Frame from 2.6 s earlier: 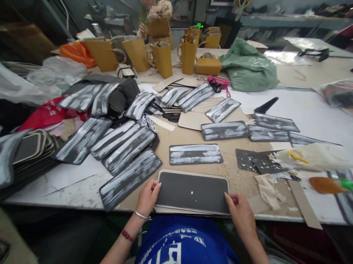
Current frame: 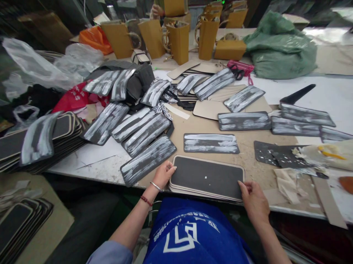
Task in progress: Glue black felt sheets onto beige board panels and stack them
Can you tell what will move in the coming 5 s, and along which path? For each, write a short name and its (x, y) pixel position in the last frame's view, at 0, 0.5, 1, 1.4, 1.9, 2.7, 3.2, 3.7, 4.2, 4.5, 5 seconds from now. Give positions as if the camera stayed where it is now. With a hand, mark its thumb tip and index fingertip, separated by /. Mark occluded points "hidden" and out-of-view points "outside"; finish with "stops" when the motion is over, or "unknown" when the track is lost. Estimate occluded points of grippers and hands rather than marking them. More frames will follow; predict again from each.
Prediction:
left hand: (176, 167)/(173, 170) (175, 168)/(174, 173) (175, 168)/(175, 173) (176, 169)/(176, 173) (175, 167)/(174, 172) (174, 168)/(174, 172) (176, 167)/(175, 172) (175, 167)/(175, 172) (175, 167)/(173, 171) (174, 167)/(173, 172) (179, 169)/(177, 162)

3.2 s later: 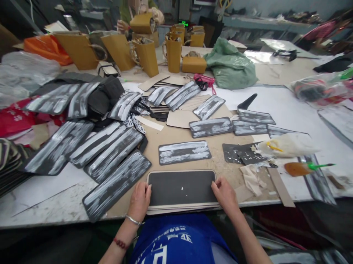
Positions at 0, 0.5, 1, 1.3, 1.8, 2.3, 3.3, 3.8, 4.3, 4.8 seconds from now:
left hand: (149, 186)/(148, 192) (149, 186)/(148, 192) (148, 185)/(146, 191) (147, 186)/(146, 192) (151, 187)/(149, 180) (168, 188)/(165, 172) (169, 188)/(164, 173) stops
right hand: (214, 183)/(216, 186) (213, 183)/(216, 186) (213, 182)/(216, 186) (213, 183)/(216, 187) (213, 183)/(216, 186) (215, 182)/(215, 179) (216, 193)/(214, 187) (211, 184)/(215, 186) (202, 189)/(207, 193) (212, 187)/(219, 187)

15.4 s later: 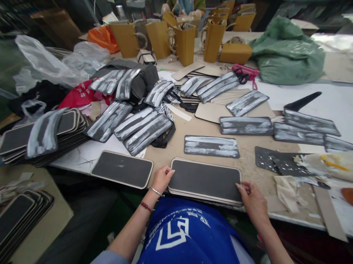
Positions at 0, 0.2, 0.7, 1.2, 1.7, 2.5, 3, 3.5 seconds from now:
left hand: (174, 170)/(172, 175) (174, 171)/(172, 176) (175, 170)/(172, 176) (177, 170)/(171, 176) (176, 170)/(171, 176) (176, 170)/(171, 176) (176, 170)/(171, 175) (185, 174)/(184, 164)

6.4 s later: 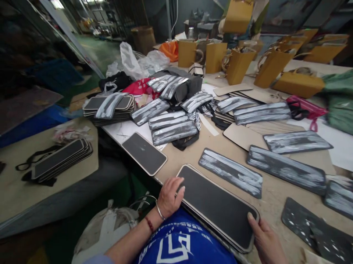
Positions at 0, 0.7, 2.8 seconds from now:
black felt sheet: (215, 205) (210, 198) hidden
beige board panel: (215, 205) (211, 199) hidden
left hand: (185, 189)/(186, 182) (233, 261)/(236, 253) (228, 249)/(232, 237)
right hand: (247, 214)/(242, 207) (241, 208)/(236, 203) unknown

